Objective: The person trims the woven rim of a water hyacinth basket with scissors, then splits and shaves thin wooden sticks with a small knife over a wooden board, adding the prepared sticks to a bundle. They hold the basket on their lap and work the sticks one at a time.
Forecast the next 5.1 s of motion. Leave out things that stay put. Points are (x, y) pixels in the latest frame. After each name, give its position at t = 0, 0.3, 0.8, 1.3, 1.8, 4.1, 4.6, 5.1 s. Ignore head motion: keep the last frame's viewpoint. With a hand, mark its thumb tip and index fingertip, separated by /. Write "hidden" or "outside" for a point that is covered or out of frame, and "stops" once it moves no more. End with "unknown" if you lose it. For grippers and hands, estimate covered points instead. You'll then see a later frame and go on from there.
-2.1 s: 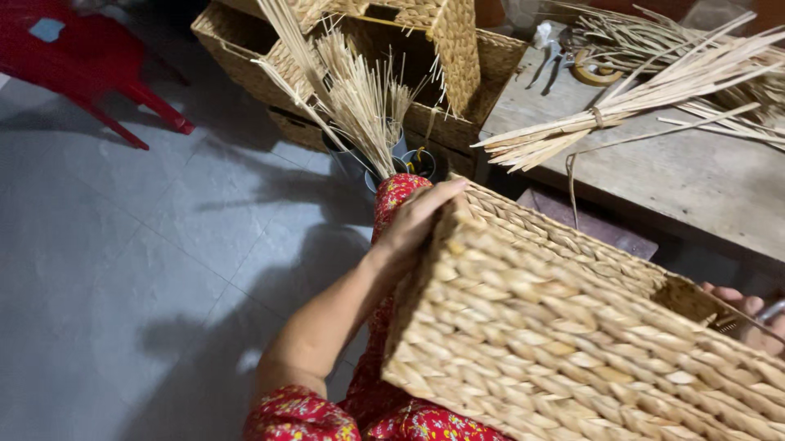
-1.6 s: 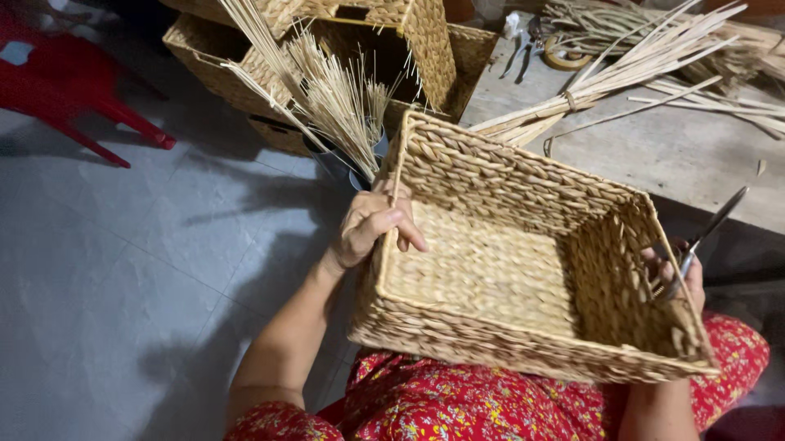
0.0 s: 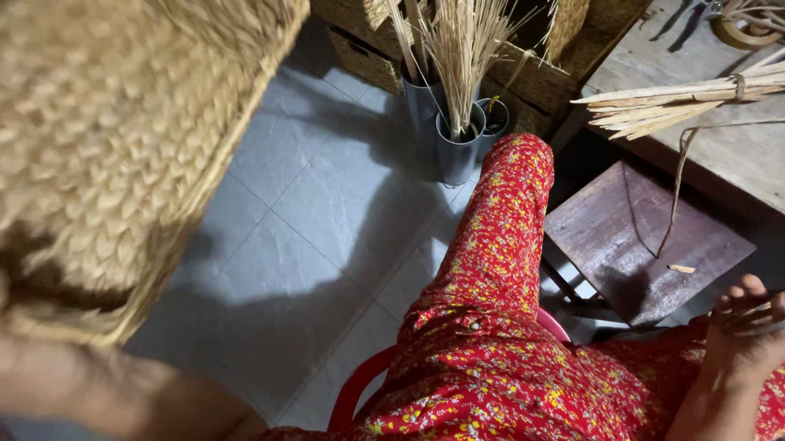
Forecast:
woven water hyacinth basket: hidden (187, 151) (290, 101) (343, 95) stops
large metal scissors: (754, 321) (762, 318) (780, 301) (758, 314) (702, 282) hidden hidden outside
right hand: outside/(772, 288) outside/(780, 281) (758, 280)/(765, 275) (761, 282)/(771, 271) (727, 261)/(749, 252) unknown

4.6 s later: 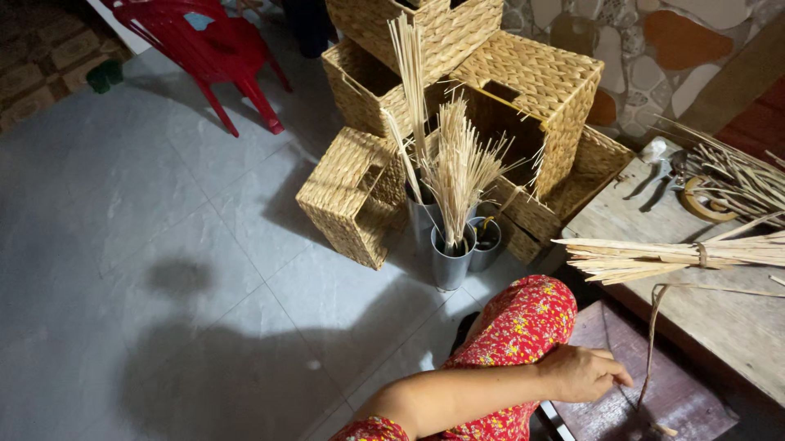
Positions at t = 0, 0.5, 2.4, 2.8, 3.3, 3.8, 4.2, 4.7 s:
left hand: (614, 377)/(627, 386) (616, 375)/(631, 377) (479, 292)/(489, 286) (461, 256)/(462, 241) (503, 238)/(505, 225) (501, 227)/(501, 229) (502, 223)/(504, 219) (512, 231)/(505, 216)

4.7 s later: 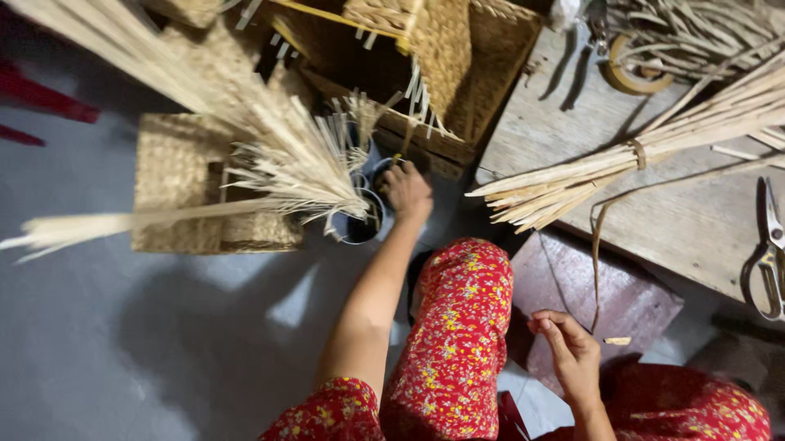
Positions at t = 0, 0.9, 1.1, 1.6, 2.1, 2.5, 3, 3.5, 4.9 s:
tied bundle of flat wooden sticks: (648, 149) (648, 149) (648, 149) (648, 149) (648, 149) (648, 149) (648, 149) (648, 149) (686, 128)
left hand: (421, 179)/(407, 164) outside outside outside outside outside/(546, 436) outside outside (684, 191)/(665, 119)
right hand: (545, 324)/(537, 317) outside/(565, 382) outside/(581, 399) outside/(621, 414) outside/(626, 424) outside outside outside outside

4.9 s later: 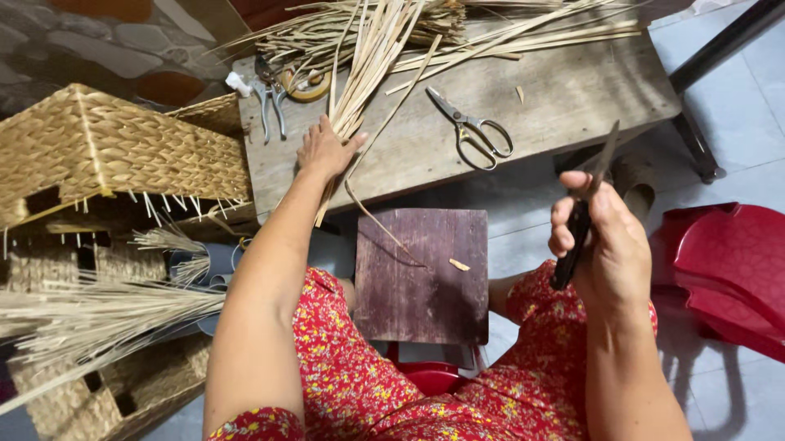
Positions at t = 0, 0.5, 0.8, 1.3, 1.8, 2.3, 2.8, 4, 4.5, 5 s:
small black-handled knife: (586, 206) (602, 212) (608, 211) (594, 204) (586, 206) (580, 207) (570, 204) (509, 213) (512, 215) (470, 272)
tied bundle of flat wooden sticks: (356, 98) (355, 113) (287, 77) (320, 64) (320, 64) (320, 64) (320, 64) (320, 64) hidden hidden
small bunch of loose wooden sticks: (515, 43) (515, 43) (515, 43) (515, 43) (501, 44) (495, 50) (484, 54) (381, 218) (384, 202) (385, 226)
left hand: (368, 139)/(321, 109) (348, 137)/(335, 117) (304, 72)/(300, 36) (422, 82)/(420, 60) (439, 69)/(425, 42) (422, 69)/(420, 59) (417, 84)/(411, 72) (389, 296)/(400, 293) (391, 269)/(395, 266) (380, 265)/(382, 257)
right hand: (606, 196)/(573, 179) (621, 206)/(590, 196) (625, 210)/(595, 202) (610, 200)/(579, 189) (599, 201)/(568, 194) (592, 200)/(562, 192) (580, 197)/(555, 187) (513, 198)/(495, 189) (512, 200)/(497, 193) (445, 251)/(444, 236)

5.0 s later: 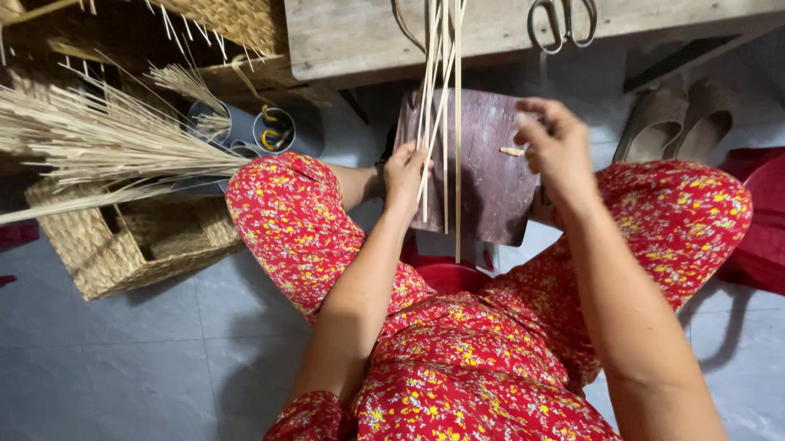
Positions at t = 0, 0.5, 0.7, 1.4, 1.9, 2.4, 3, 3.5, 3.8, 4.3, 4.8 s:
small black-handled knife: (540, 153) (470, 161) (489, 148) (477, 174) (488, 128) (497, 123) (523, 144) (509, 319) (550, 353) (524, 301) (527, 369)
small bunch of loose wooden sticks: (439, 98) (443, 101) (442, 101) (464, 107) (468, 92) (470, 100) (463, 130) stops
single thin wooden stick: hidden hidden hidden (441, 81) (450, 87) (433, 91) (407, 129) (406, 229) (419, 278) (362, 252) (302, 365)
left hand: (426, 144)/(427, 136) (431, 154)/(437, 149) (431, 151)/(438, 152) (456, 175)/(459, 178) (462, 174)/(468, 185) (442, 170)/(449, 165) (433, 207)/(446, 191) (459, 282)/(475, 284) (459, 311)/(463, 308) (452, 276)/(461, 266) (434, 368)/(452, 364)
right hand: (518, 124)/(517, 109) (453, 157)/(460, 161) (468, 135)/(470, 140) (456, 154)/(450, 153) (469, 127)/(465, 122) (474, 116)/(472, 116) (505, 141)/(495, 128) (487, 309)/(479, 295) (502, 321)/(498, 312) (496, 300)/(485, 253) (552, 381)/(518, 303)

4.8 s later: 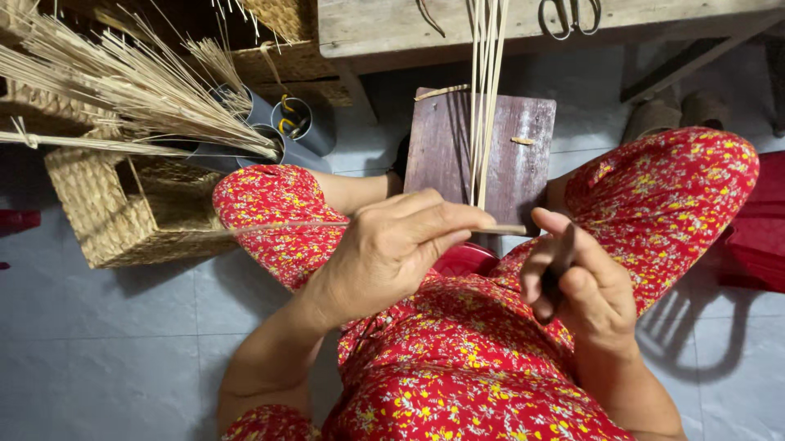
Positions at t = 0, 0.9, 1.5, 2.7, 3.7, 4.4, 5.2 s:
small black-handled knife: (556, 272) (550, 288) (548, 285) (549, 281) (554, 282) (546, 302) (548, 269)
single thin wooden stick: (350, 224) (422, 185) (415, 184) (411, 185) (421, 198) (420, 210) (410, 194)
left hand: (475, 234)/(497, 213) (511, 239)/(523, 227) (510, 239)/(522, 225) (513, 236)/(521, 224) (529, 247)/(533, 239) (519, 273)/(530, 266) (520, 239)/(526, 232)
right hand: (582, 273)/(545, 215) (578, 275)/(533, 232) (574, 272)/(526, 231) (576, 267)/(524, 232) (571, 275)/(538, 243) (564, 292)/(543, 275) (564, 262)/(538, 238)

